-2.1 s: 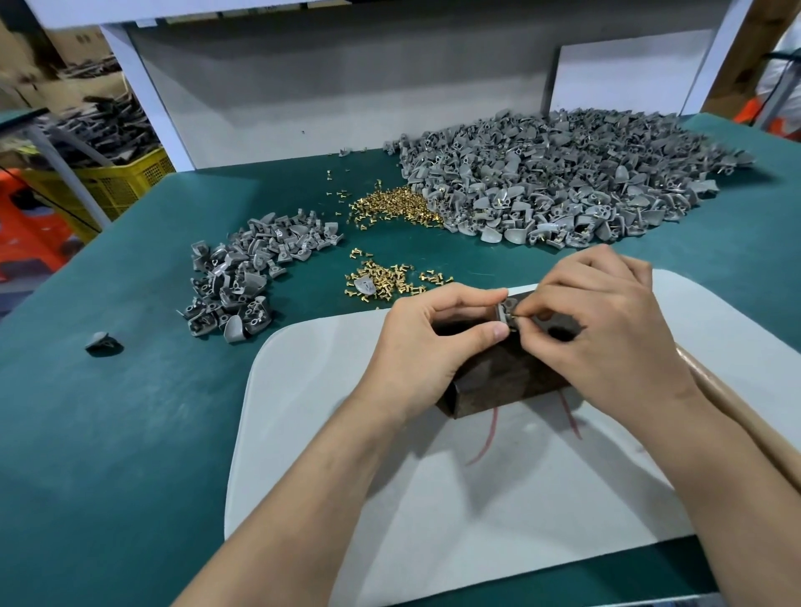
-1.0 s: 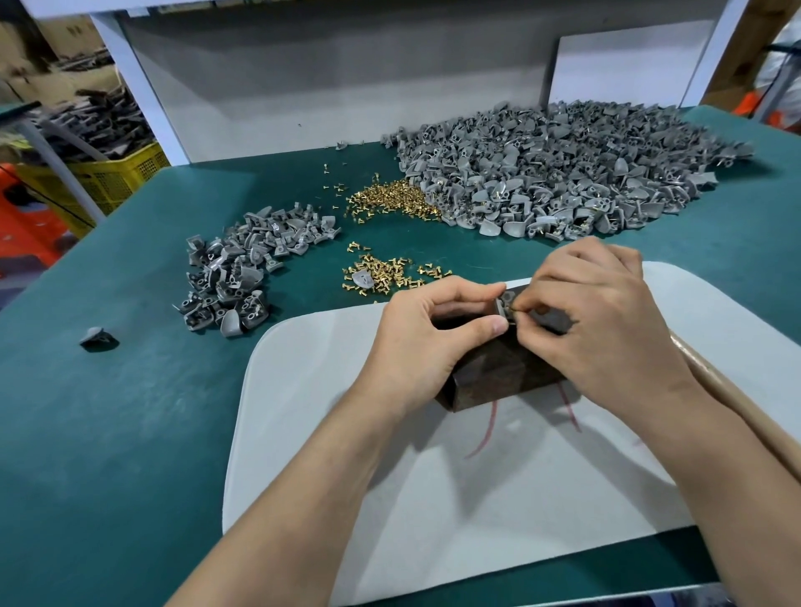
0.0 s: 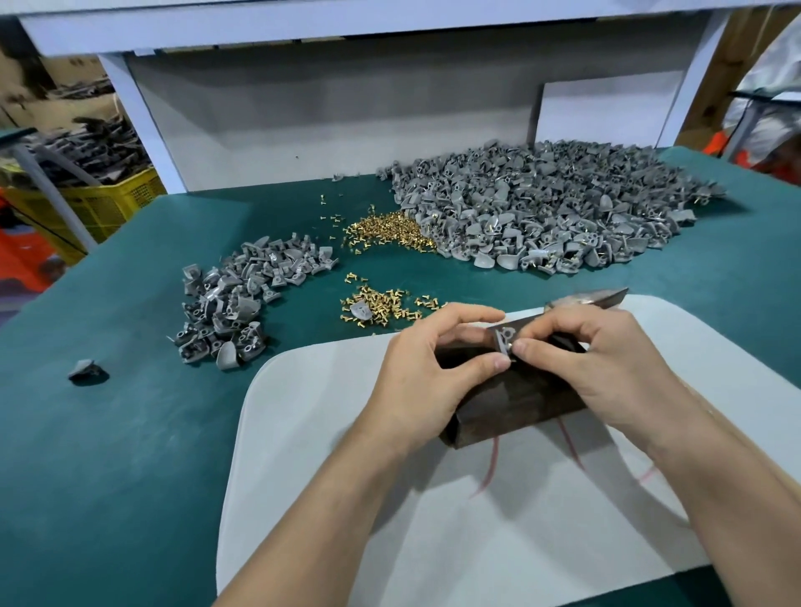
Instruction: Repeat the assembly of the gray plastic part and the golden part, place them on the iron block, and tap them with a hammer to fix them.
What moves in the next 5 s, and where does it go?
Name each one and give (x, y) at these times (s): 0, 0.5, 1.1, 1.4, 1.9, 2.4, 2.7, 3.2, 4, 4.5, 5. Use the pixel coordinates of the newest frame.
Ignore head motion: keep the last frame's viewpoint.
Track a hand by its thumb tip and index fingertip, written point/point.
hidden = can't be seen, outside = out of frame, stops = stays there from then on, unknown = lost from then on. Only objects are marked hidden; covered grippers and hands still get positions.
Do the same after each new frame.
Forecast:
wooden-handled hammer: (718, 418) (718, 418) (718, 418) (718, 418) (718, 418) (718, 418) (718, 418) (717, 437) (753, 455) (747, 453) (761, 433)
left hand: (506, 360)/(509, 322) (505, 365)/(512, 337) (501, 362)/(507, 333) (494, 349)/(504, 320) (496, 352)/(503, 311) (496, 351)/(501, 308) (494, 350)/(505, 309) (495, 359)/(494, 353) (496, 361)/(492, 354) stops
right hand: (505, 345)/(515, 352) (504, 352)/(515, 354) (502, 350)/(510, 356) (505, 347)/(509, 343) (509, 350)/(512, 348) (510, 342)/(514, 348) (509, 344)/(515, 345) (582, 337)/(624, 343) (528, 309)/(563, 338) (523, 308)/(558, 338) (532, 279)/(571, 319)

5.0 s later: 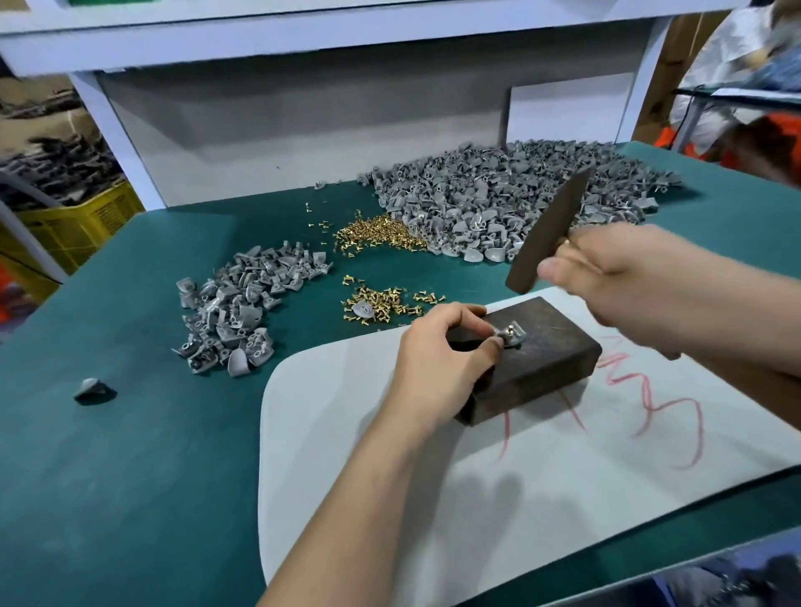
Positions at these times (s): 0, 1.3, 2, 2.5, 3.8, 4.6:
wooden-handled hammer: (738, 373) (726, 385) (759, 382) (776, 381) (673, 376) (657, 372)
gray plastic part: (512, 334) (508, 331) (509, 337) (509, 339) (510, 221) hidden
left hand: (496, 341)/(494, 340) (493, 334)/(494, 340) (494, 342)/(492, 338) (492, 343)/(491, 339) (500, 215)/(503, 229) (365, 300)/(369, 296)
right hand: (530, 264)/(568, 296) (552, 271)/(578, 303) (527, 279)/(572, 309) (529, 279)/(566, 311) (516, 266)/(531, 292) (523, 278)/(544, 292)

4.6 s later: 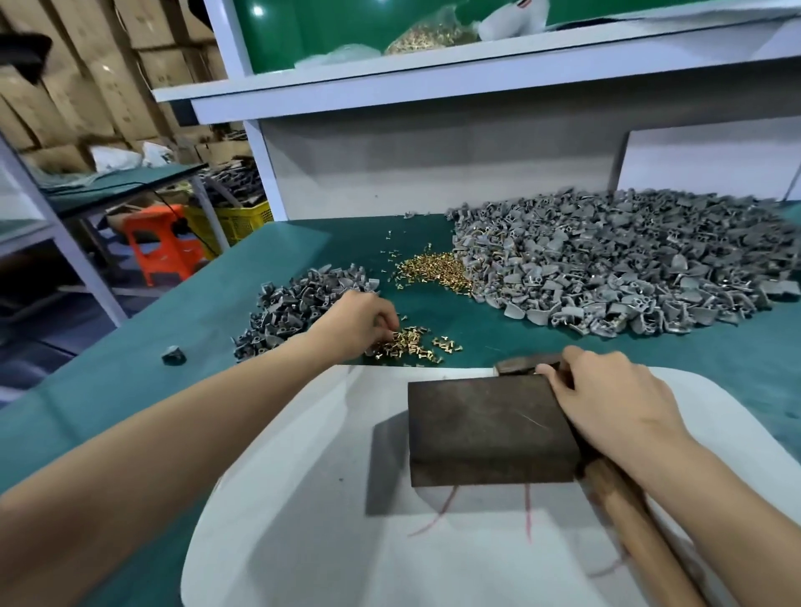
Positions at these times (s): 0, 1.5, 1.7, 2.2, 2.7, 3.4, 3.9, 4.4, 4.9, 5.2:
gray plastic part: hidden hidden hidden (487, 363) (484, 362) (455, 343) (461, 352) (457, 351) (481, 353) (483, 355)
left hand: (389, 332)/(395, 329) (388, 347)/(395, 347) (394, 344)/(392, 344) (498, 343)/(498, 339) (490, 359)/(494, 344) (478, 351)/(496, 331) (495, 358)/(492, 359) (491, 356)/(490, 360) (494, 360)/(510, 338) (497, 359)/(514, 342)
right hand: (541, 349)/(566, 369) (539, 356)/(566, 377) (539, 357)/(566, 378) (503, 350)/(502, 341) (502, 359)/(507, 353) (506, 345)/(488, 344) (503, 354)/(502, 352) (499, 354)/(494, 352) (515, 343)/(513, 341) (504, 340)/(505, 341)

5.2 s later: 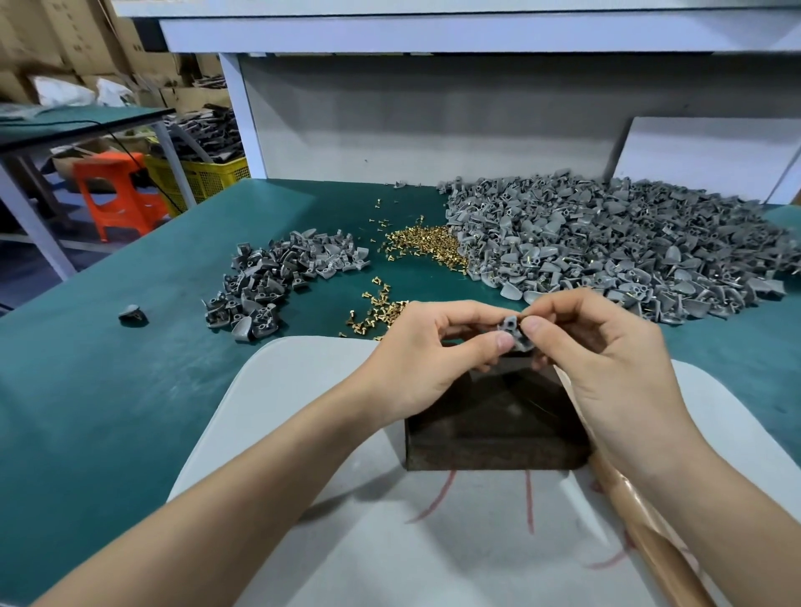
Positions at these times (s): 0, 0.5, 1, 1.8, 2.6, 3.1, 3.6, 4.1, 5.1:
left hand: (507, 339)/(528, 322) (497, 336)/(513, 314) (504, 352)/(507, 320) (498, 359)/(499, 329) (500, 363)/(504, 337) (500, 348)/(502, 317) (498, 345)/(503, 316) (499, 356)/(513, 324) (499, 354)/(514, 317)
right hand: (517, 319)/(521, 320) (515, 329)/(518, 335) (516, 328)/(516, 334) (514, 334)/(515, 344) (511, 342)/(518, 351) (519, 327)/(510, 338) (511, 337)/(507, 338) (509, 351)/(510, 358) (513, 349)/(511, 359)

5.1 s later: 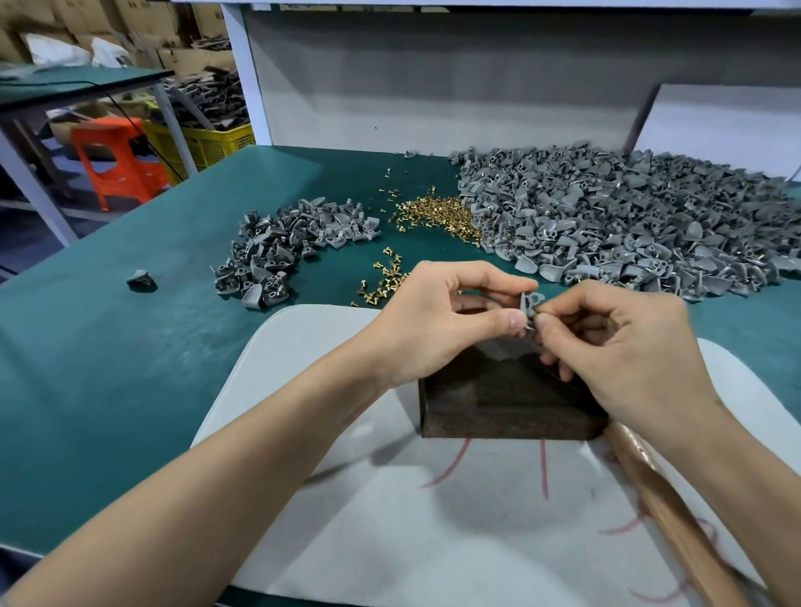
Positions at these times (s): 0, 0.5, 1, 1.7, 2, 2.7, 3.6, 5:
wooden-handled hammer: (650, 481) (650, 481) (650, 481) (650, 481) (678, 540) outside (780, 575) (678, 436)
gray plastic part: (531, 309) (532, 312) (530, 307) (518, 325) (512, 341) (509, 357) (507, 361) (511, 354)
small golden rivet: (536, 313) (537, 317) (540, 309) (524, 322) (514, 339) (512, 352) stops
left hand: (519, 323)/(536, 286) (520, 330)/(536, 290) (521, 325)/(526, 293) (508, 321)/(513, 314) (501, 339)/(500, 335) (495, 353)/(494, 347) (493, 355)/(485, 356) (480, 344)/(495, 338)
right hand: (533, 319)/(532, 328) (531, 323)/(536, 336) (554, 299)/(543, 312) (577, 356)/(607, 383) (598, 394)/(605, 404) (578, 294)/(597, 321) (555, 281)/(570, 342) (566, 297)/(572, 338)

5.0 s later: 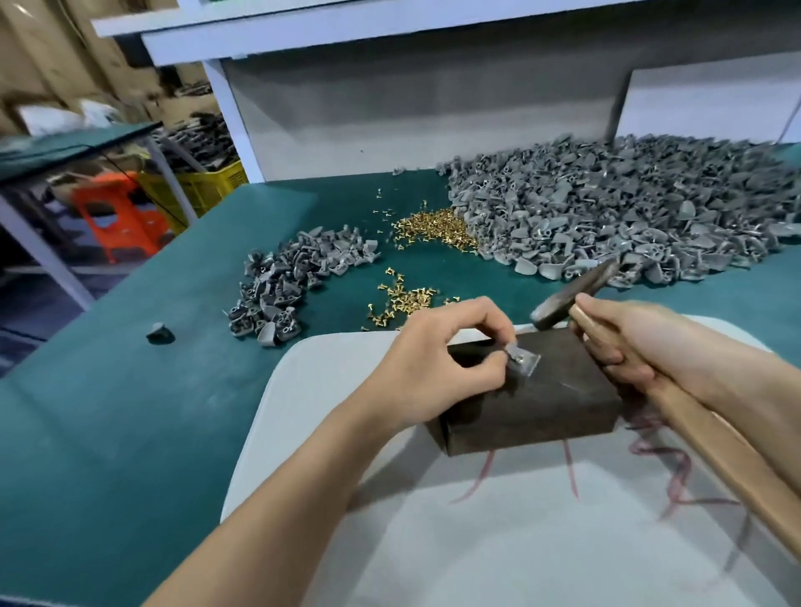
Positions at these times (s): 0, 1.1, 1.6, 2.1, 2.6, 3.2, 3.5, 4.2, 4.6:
wooden-handled hammer: (695, 423) (673, 431) (668, 434) (669, 432) (668, 431) (665, 433) (664, 433) (698, 474) (698, 474)
gray plastic part: (522, 360) (554, 275) hidden hidden hidden hidden hidden hidden hidden
gray plastic part: hidden hidden hidden hidden hidden hidden hidden (543, 266) (539, 320)
small golden rivet: (521, 358) (556, 275) hidden hidden hidden hidden hidden hidden hidden
left hand: (490, 354)/(504, 347) (544, 289)/(543, 270) (326, 292)/(336, 291) (354, 278)/(384, 268) (386, 283)/(397, 282) (462, 299)/(467, 285) (467, 296)/(471, 297) (547, 280)/(540, 283) (554, 290)/(559, 296)
right hand: (569, 296)/(580, 335) (580, 300)/(597, 345) (579, 306)/(601, 345) (580, 308)/(601, 347) (581, 307)/(605, 349) (575, 311)/(599, 342) (575, 313)/(598, 341) (560, 300)/(564, 281) (567, 296)/(568, 292)

